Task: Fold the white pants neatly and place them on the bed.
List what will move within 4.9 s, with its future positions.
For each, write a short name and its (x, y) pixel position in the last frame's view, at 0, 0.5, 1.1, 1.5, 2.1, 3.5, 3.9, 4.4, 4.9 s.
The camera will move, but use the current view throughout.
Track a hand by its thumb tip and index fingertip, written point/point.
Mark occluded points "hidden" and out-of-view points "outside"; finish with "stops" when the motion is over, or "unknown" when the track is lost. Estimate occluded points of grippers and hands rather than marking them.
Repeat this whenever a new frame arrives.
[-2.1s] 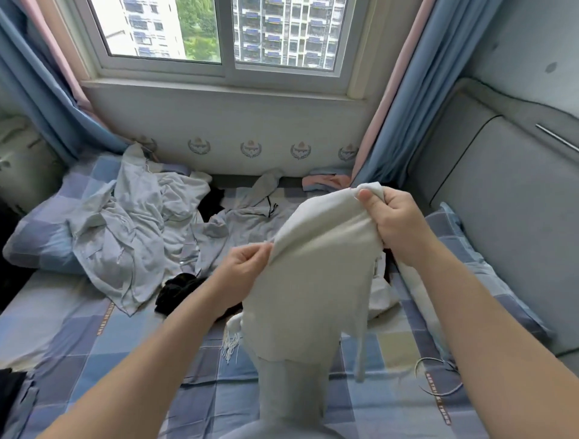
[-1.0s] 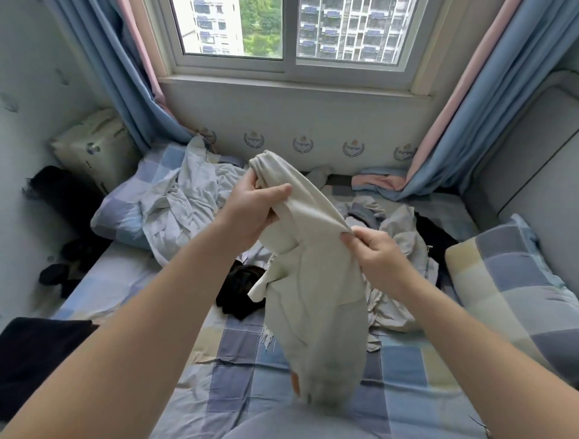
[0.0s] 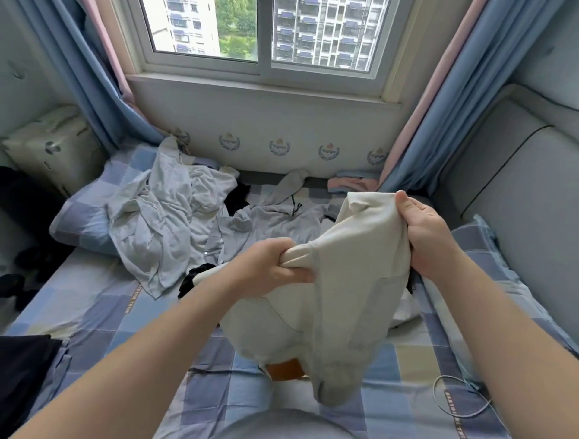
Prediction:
white pants: (330, 294) (269, 311) (294, 328) (325, 305) (248, 302) (264, 314) (278, 251) (275, 105) (264, 93)
left hand: (314, 276)/(289, 267) (302, 235)/(302, 236) (283, 270)/(275, 264) (280, 226)/(265, 248) (236, 155)/(252, 181) (302, 209)/(295, 219) (221, 129)/(232, 136) outside outside
right hand: (397, 191)/(374, 201) (290, 282)/(292, 246) (313, 233)/(303, 241) (356, 206)/(352, 211) (278, 263)/(273, 270) (293, 239)/(293, 239) (327, 116)/(309, 122) outside outside

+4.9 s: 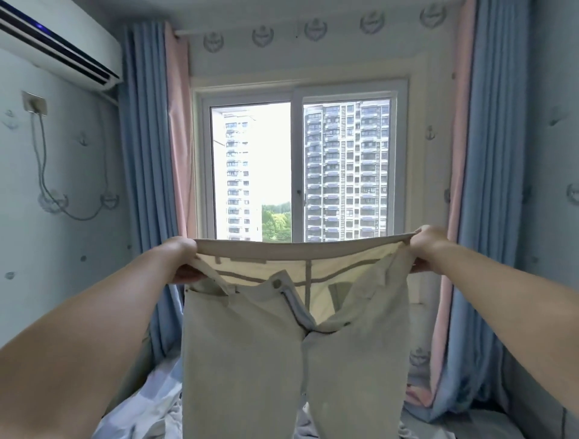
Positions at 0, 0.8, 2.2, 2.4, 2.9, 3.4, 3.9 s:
white pants: (297, 344) (291, 331) (310, 338) (310, 330) (329, 338) (283, 312) (269, 272)
left hand: (185, 251)/(196, 258) (171, 224)/(185, 224) (263, 203)/(275, 207) (291, 199)/(301, 206) (298, 249)/(294, 235) (231, 207)/(230, 199) (155, 135)/(155, 156)
right hand: (417, 244)/(407, 241) (425, 225)/(410, 233) (326, 203)/(325, 206) (313, 201)/(314, 203) (326, 199)/(332, 192) (287, 238)/(287, 250) (261, 139)/(268, 156)

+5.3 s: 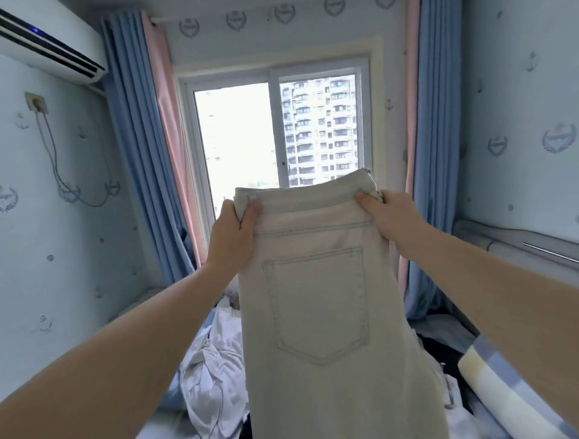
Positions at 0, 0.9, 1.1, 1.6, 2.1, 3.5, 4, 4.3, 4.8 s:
white pants: (330, 321) (351, 423) (350, 436) outside outside outside outside outside outside
left hand: (256, 199)/(246, 214) (322, 336)/(320, 335) (336, 350)/(321, 338) (347, 420)/(336, 402) outside outside outside outside outside
right hand: (358, 192)/(365, 210) (361, 330)/(360, 331) (351, 350)/(358, 334) (369, 414)/(368, 391) outside outside outside outside outside

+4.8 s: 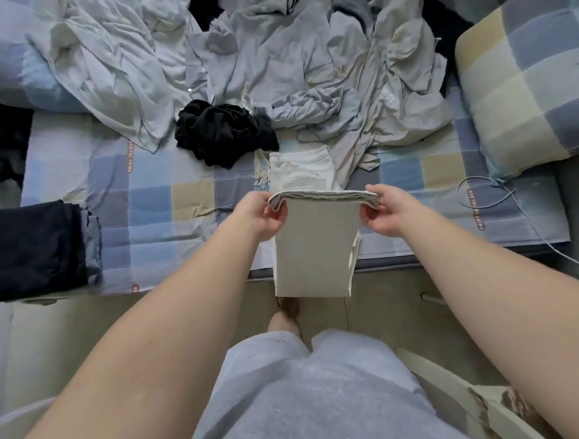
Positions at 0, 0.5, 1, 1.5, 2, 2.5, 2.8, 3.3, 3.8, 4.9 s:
white pants: (314, 231) (310, 226) (307, 216) (309, 225) (308, 234) (308, 215) (312, 212) (309, 215) (307, 211) (128, 223)
left hand: (280, 199)/(280, 199) (281, 149)/(279, 147) (293, 234)/(273, 229) (296, 268)/(288, 269) (289, 275)/(285, 277) (276, 186)/(278, 184) (297, 191)/(288, 178) (299, 206)/(292, 189) (287, 201)/(269, 203) (8, 247)/(18, 252)
right hand: (363, 190)/(365, 194) (331, 148)/(327, 151) (332, 228)/(352, 220) (332, 269)/(338, 269) (347, 268)/(352, 270) (336, 187)/(334, 185) (326, 182)/(339, 176) (313, 196)/(323, 178) (324, 203)/(333, 205) (124, 213)/(138, 210)

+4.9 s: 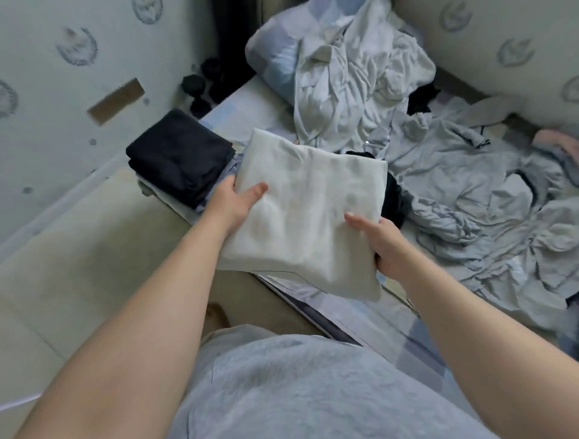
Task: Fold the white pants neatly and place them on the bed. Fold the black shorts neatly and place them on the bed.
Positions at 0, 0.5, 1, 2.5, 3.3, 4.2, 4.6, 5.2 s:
white pants: (308, 213) (165, 152) (162, 129) (182, 137) (192, 131) stops
black shorts: (391, 195) (391, 195) (391, 195) (391, 195) (391, 195) (391, 195) (370, 187) (383, 167)
left hand: (266, 180)/(253, 182) (118, 124)/(115, 124) (134, 107)/(132, 106) (169, 135)/(179, 128) (268, 108)/(276, 94) (338, 211)/(354, 198) (349, 204)/(347, 204) (422, 105)/(413, 106)
right hand: (344, 217)/(343, 219) (196, 156)/(205, 160) (186, 135)/(193, 139) (163, 147)/(180, 144) (289, 155)/(311, 139) (359, 222)/(374, 205) (355, 217)/(367, 206) (446, 135)/(444, 148)

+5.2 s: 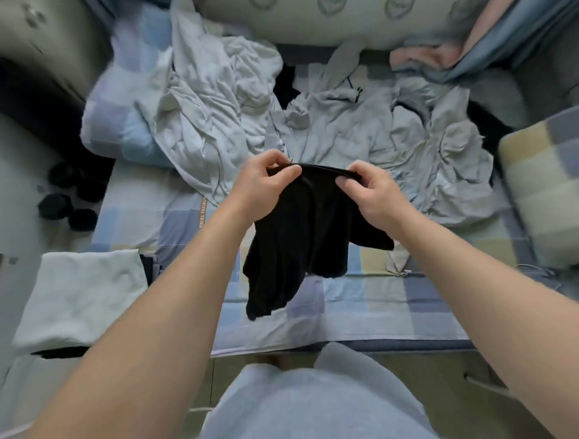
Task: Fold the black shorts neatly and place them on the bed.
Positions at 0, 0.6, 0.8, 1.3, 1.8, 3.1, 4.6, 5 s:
black shorts: (303, 231) (424, 172) (462, 103) (466, 100) (541, 155) (487, 161) (448, 220) (403, 230)
left hand: (300, 167)/(292, 176) outside outside unknown
right hand: (339, 178)/(345, 189) (540, 48)/(553, 43) outside outside outside outside (578, 146)/outside (560, 134)/(539, 128)

